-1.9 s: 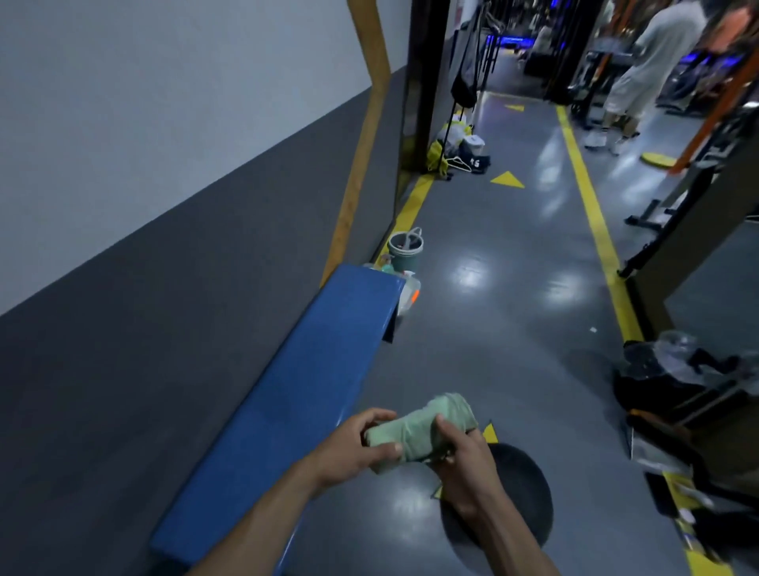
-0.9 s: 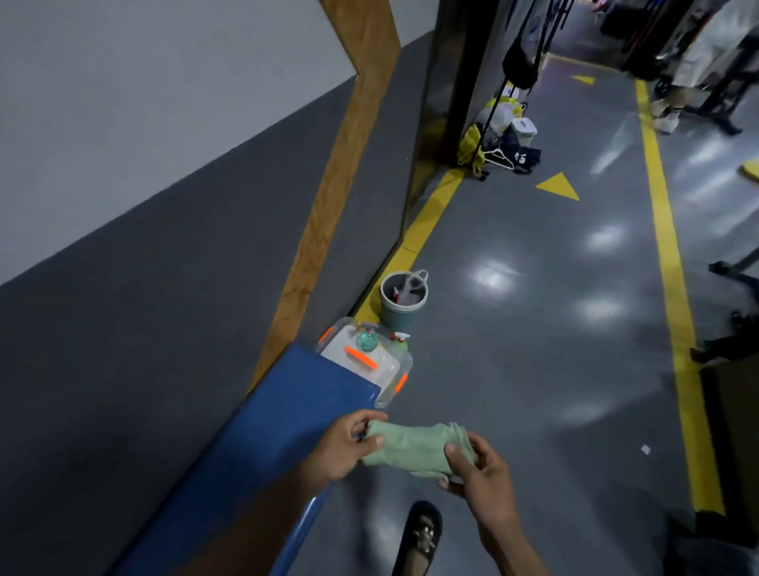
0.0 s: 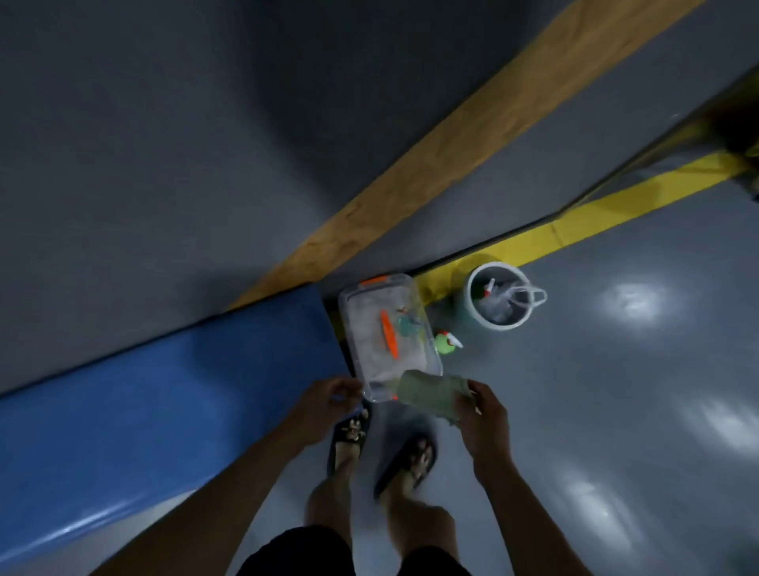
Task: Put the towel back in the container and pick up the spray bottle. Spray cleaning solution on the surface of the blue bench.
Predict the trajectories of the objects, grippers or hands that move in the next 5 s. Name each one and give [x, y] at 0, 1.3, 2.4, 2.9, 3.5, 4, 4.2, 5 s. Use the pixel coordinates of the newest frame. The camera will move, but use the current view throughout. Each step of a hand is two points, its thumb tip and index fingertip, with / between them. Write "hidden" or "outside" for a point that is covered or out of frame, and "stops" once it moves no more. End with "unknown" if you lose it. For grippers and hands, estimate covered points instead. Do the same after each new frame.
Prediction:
green towel: [433, 393] [395, 373] stops
clear teal spray bottle with gray nozzle: [407, 323] [405, 325] [377, 362] [382, 379] [380, 390] [412, 415] [413, 413] [391, 356]
left hand: [357, 406]/[359, 393] [372, 382]/[373, 374] [363, 354]/[364, 350] [346, 368]/[348, 372] [319, 380]/[332, 394] [279, 460]/[295, 461] [279, 458]/[296, 458] [257, 465]/[277, 468]
right hand: [458, 398]/[455, 384] [410, 324]/[414, 324] [367, 381]/[352, 341] [364, 387]/[347, 379] [365, 399]/[352, 390] [386, 417]/[387, 412] [386, 416]/[381, 409] [346, 334]/[348, 333]

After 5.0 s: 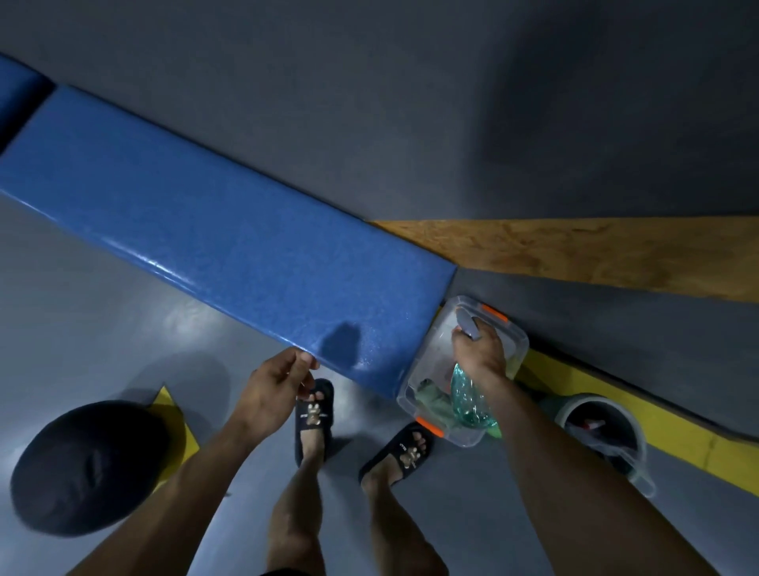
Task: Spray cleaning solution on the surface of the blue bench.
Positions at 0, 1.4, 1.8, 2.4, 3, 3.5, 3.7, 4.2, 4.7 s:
clear teal spray bottle with gray nozzle: [471, 386] [286, 381] [309, 313] [281, 343] [273, 293] [166, 325] [183, 274] [151, 272] [170, 222]
left hand: [306, 350]/[314, 369] [123, 315]/[147, 332] [145, 266]/[154, 282] [141, 247]/[161, 262] [115, 235]/[130, 253] [33, 239]/[45, 253] [4, 227]/[30, 241] [9, 191]/[36, 208] [2, 164]/[31, 183]
right hand: [456, 328]/[457, 330] [285, 337]/[284, 333] [303, 266]/[301, 268] [254, 313]/[264, 312] [259, 262]/[260, 260] [160, 289]/[164, 287] [180, 235]/[185, 236] [137, 244]/[145, 243] [162, 197]/[162, 191]

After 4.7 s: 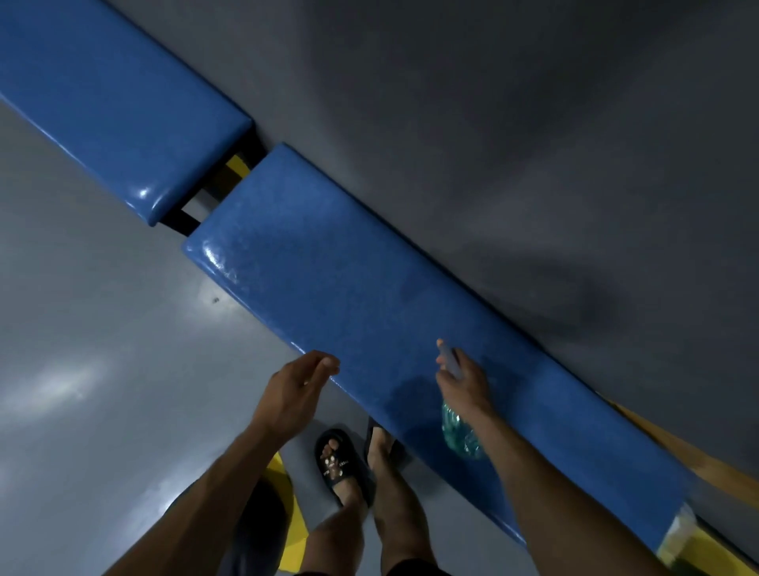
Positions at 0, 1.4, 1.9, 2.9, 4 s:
clear teal spray bottle with gray nozzle: [459, 420] [354, 365] [264, 382] [258, 328] [201, 251]
left hand: [329, 358]/[337, 367] [179, 293]/[195, 308] [146, 272]/[164, 285] [135, 212]/[155, 227] [7, 160]/[32, 176]
right hand: [442, 375]/[439, 364] [354, 313]/[353, 310] [253, 333]/[256, 330] [230, 292]/[242, 287] [202, 208]/[209, 203]

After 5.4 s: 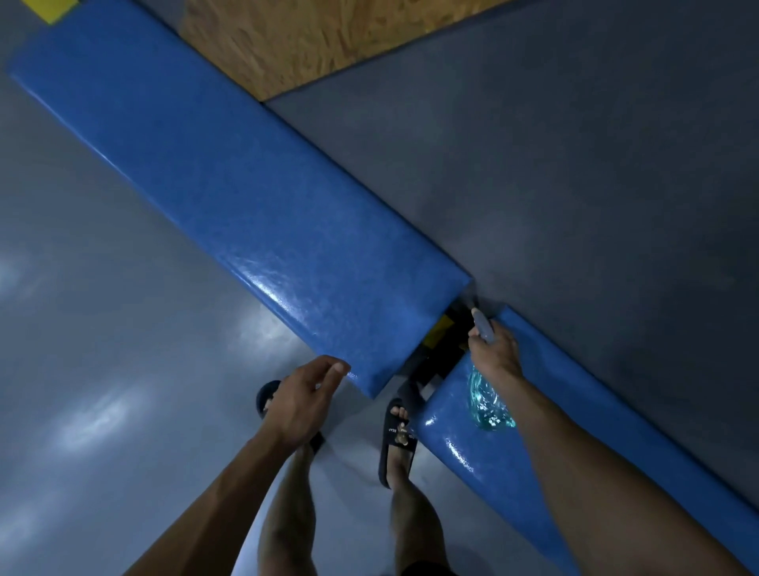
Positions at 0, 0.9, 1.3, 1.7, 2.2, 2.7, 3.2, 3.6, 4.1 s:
clear teal spray bottle with gray nozzle: [487, 390] [335, 398] [307, 431] [327, 343] [359, 285] [301, 335] [267, 290] [276, 257] [249, 209]
left hand: [341, 363]/[352, 370] [192, 294]/[205, 306] [187, 291]/[200, 304] [195, 254]/[210, 266] [221, 210]/[233, 225] [198, 217]/[209, 231] [141, 211]/[149, 221] [105, 186]/[114, 199] [87, 161]/[99, 175]
right hand: [475, 335]/[471, 331] [337, 336]/[339, 329] [288, 382]/[298, 369] [316, 301]/[317, 296] [348, 244]/[351, 244] [274, 308]/[278, 303] [256, 249]/[266, 249] [279, 207]/[282, 212] [251, 162]/[249, 162]

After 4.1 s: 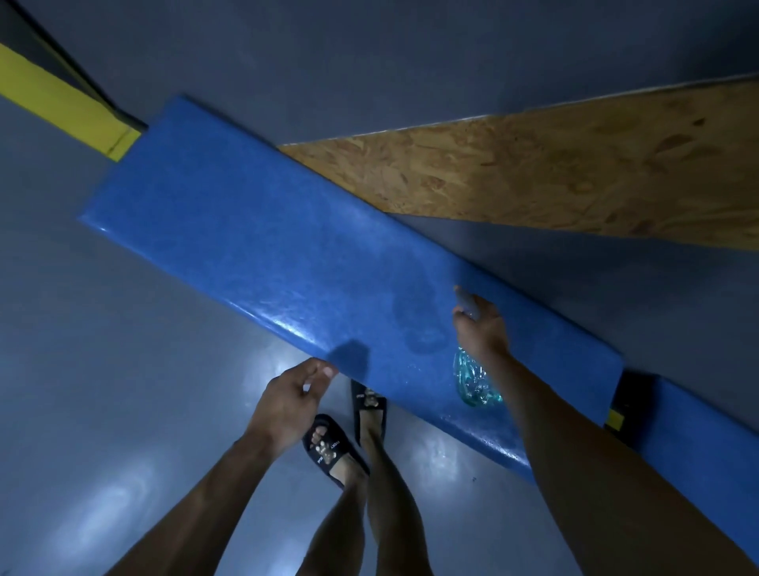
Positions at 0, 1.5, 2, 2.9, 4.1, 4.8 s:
clear teal spray bottle with gray nozzle: [476, 366] [418, 384] [361, 408] [345, 343] [324, 280] [236, 383]
left hand: [328, 366]/[336, 375] [311, 313]/[320, 319] [244, 329]/[255, 337] [183, 301]/[195, 310] [199, 241]/[212, 243] [102, 266]/[124, 269]
right hand: [458, 311]/[454, 310] [384, 341]/[381, 336] [330, 371]/[332, 366] [336, 292]/[333, 292] [311, 247]/[306, 240] [223, 333]/[238, 335]

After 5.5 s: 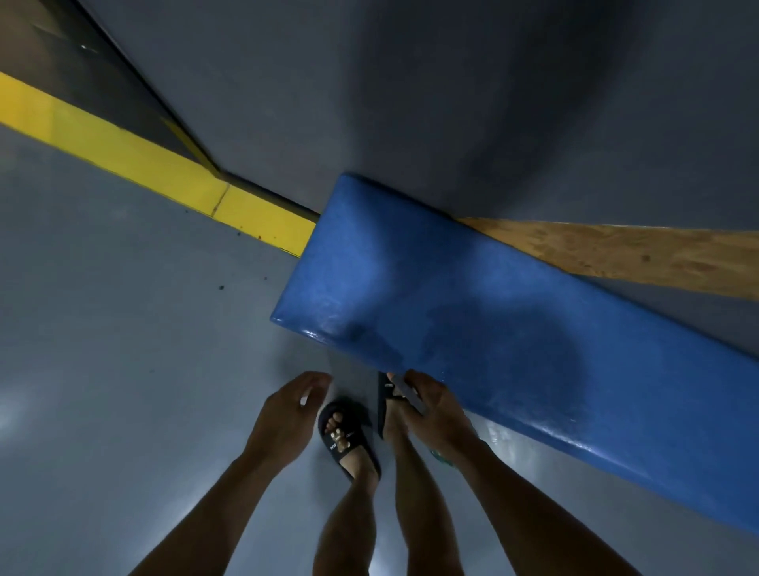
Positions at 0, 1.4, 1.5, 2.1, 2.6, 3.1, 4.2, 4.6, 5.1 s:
clear teal spray bottle with gray nozzle: [433, 439] [449, 342] [463, 352] [500, 339] [415, 302] [449, 267] [615, 491] hidden hidden
left hand: [320, 384]/[333, 380] [329, 329]/[340, 327] [338, 326]/[347, 326] [355, 321]/[361, 326] [333, 318]/[340, 318] [344, 316]/[349, 315] [449, 375]/[468, 375] unknown
right hand: [397, 401]/[398, 387] [406, 333]/[409, 330] [426, 339]/[425, 337] [470, 321]/[466, 313] [388, 268]/[382, 258] [422, 226]/[421, 224] [585, 411]/[585, 413] unknown

